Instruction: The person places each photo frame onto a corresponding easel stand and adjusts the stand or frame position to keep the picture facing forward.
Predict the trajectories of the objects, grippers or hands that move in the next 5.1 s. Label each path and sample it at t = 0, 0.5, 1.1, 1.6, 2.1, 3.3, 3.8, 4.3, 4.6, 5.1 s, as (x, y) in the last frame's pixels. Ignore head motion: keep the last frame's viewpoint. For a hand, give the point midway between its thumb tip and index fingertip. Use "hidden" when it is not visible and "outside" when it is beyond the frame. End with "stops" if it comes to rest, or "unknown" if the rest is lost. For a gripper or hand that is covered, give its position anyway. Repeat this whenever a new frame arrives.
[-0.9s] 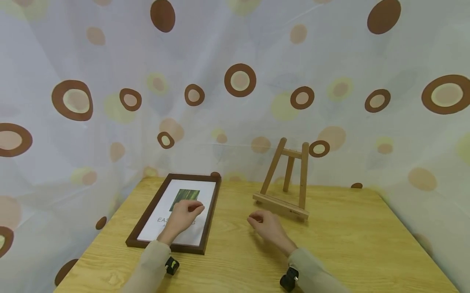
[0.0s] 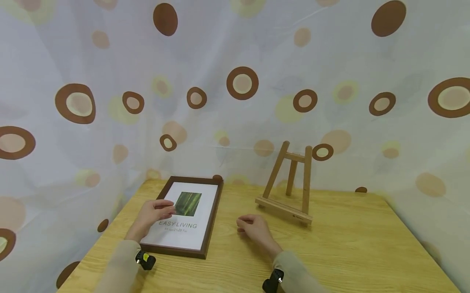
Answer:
brown wooden photo frame: (180, 214) (180, 214) (180, 214) (180, 214) (181, 213) (195, 200) (203, 193) (210, 187) (215, 182) (229, 177)
left hand: (182, 203) (164, 202) (154, 206) (155, 214) (156, 215) (164, 213) (172, 212) (179, 211) (186, 208) (200, 202)
right hand: (243, 217) (231, 222) (222, 223) (221, 223) (220, 224) (232, 222) (242, 213) (249, 211) (254, 209) (266, 209)

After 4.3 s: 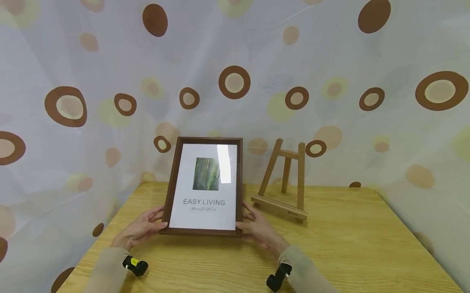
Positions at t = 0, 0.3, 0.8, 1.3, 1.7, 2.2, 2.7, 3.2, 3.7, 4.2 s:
brown wooden photo frame: (205, 186) (210, 181) (224, 176) (229, 174) (233, 171) (241, 167) (251, 163) (258, 160) (263, 159) (270, 156)
left hand: (175, 212) (182, 209) (195, 203) (201, 201) (205, 198) (213, 196) (220, 189) (225, 183) (228, 181) (234, 179)
right hand: (244, 209) (250, 207) (262, 207) (267, 205) (271, 203) (279, 201) (287, 197) (295, 194) (297, 194) (302, 192)

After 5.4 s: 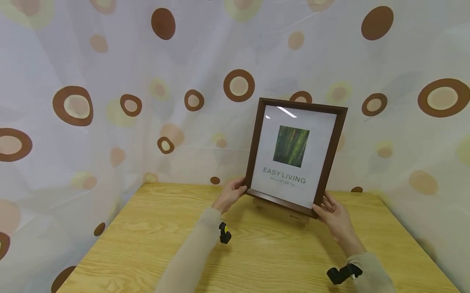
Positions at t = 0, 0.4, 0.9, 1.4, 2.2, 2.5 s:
left hand: (251, 180) (252, 181) (254, 182) (255, 186) (255, 191) (253, 192)
right hand: (320, 194) (320, 196) (318, 198) (315, 205) stops

